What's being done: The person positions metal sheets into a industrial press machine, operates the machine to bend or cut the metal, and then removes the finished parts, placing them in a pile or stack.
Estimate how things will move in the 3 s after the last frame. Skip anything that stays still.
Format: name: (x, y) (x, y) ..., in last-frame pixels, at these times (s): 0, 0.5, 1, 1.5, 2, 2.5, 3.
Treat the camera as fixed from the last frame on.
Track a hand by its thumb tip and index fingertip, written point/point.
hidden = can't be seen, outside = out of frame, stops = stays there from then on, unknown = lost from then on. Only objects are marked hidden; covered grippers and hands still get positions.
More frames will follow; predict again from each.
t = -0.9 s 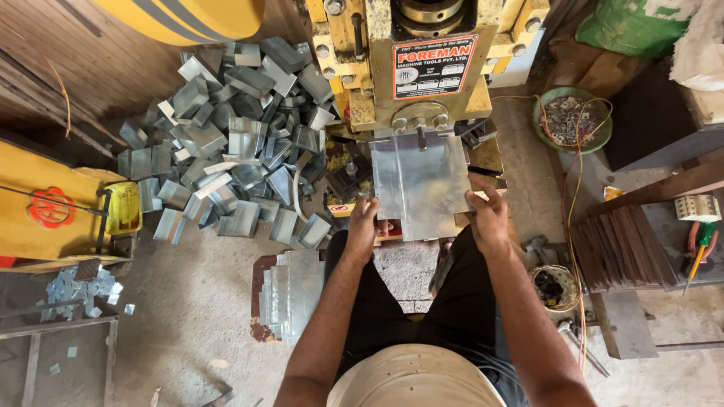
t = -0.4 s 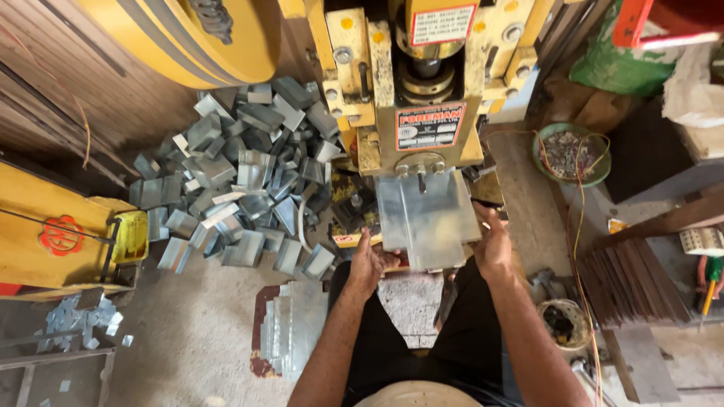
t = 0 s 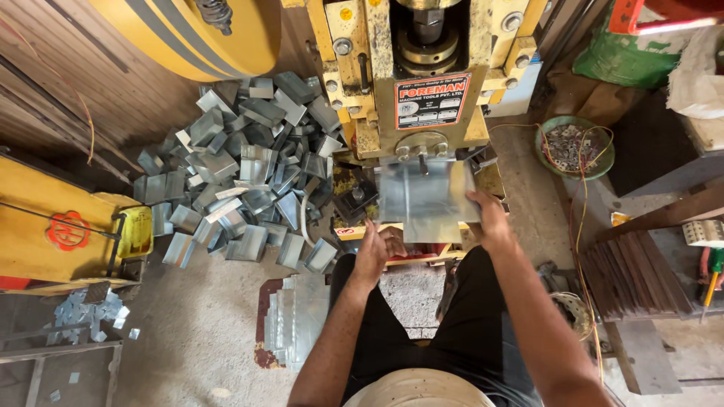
flat galvanized metal sheet: (428, 200) (426, 215) (426, 202) (426, 202) (427, 203) (426, 199) (436, 178)
left hand: (364, 223)/(391, 209) (408, 242)/(401, 221) (388, 237)/(394, 234) (377, 231)/(393, 237) (390, 240)/(399, 239) (379, 230)/(392, 235) (363, 222)/(389, 222)
right hand: (472, 194)/(468, 192) (489, 246)/(481, 242) (492, 216)/(467, 214) (505, 214)/(473, 216) (486, 219)/(469, 213) (502, 208)/(469, 210) (510, 201)/(474, 206)

